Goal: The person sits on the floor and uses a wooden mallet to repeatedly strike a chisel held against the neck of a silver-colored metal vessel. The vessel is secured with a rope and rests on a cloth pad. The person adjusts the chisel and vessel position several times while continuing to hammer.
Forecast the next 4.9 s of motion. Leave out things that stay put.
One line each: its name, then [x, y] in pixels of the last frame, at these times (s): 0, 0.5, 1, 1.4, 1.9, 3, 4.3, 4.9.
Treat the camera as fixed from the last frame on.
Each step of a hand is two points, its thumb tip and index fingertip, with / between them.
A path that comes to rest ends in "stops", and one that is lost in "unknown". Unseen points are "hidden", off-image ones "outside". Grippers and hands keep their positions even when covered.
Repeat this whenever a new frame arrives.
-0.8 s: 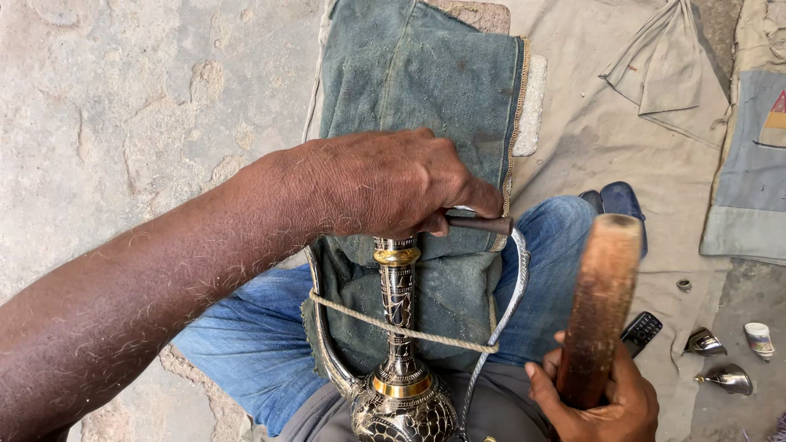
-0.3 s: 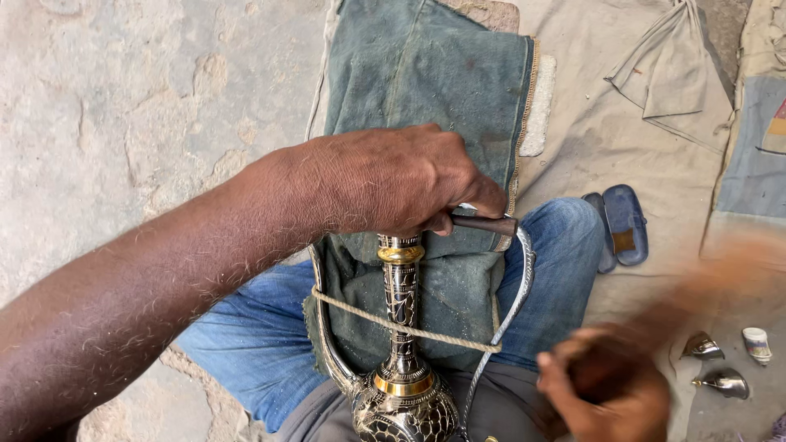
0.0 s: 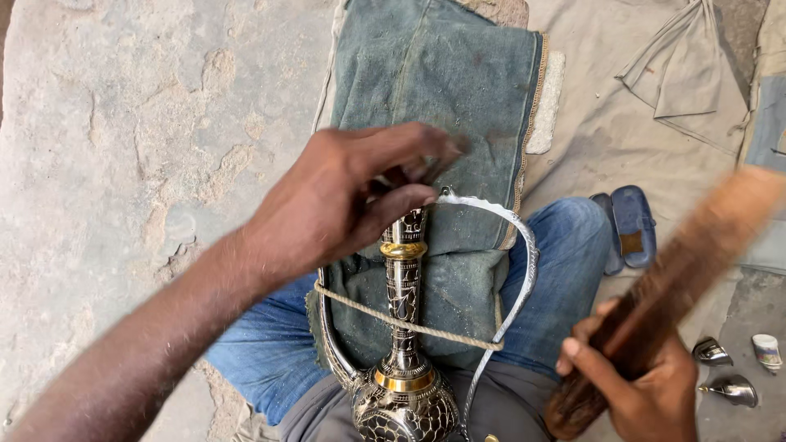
wooden mallet: [669, 298] [673, 125] [780, 80] [663, 140] [604, 165] [566, 187] [586, 224] [567, 227]
dark metal chisel: [435, 168] [406, 176] [414, 171] [331, 179] [401, 217] [413, 213] hidden hidden
left hand: [438, 193]/[449, 152] [415, 215]/[405, 158] [417, 208]/[411, 155] [357, 197]/[338, 163] [434, 220]/[405, 204] [439, 220]/[409, 192] [434, 225]/[408, 213] [435, 222]/[407, 221]
right hand: [574, 351]/[598, 312] [698, 242]/[731, 183] [680, 218]/[674, 159] [616, 223]/[638, 178] [705, 216]/[735, 163] [725, 236]/[711, 157] [728, 251]/[725, 182] [739, 265]/[772, 189]

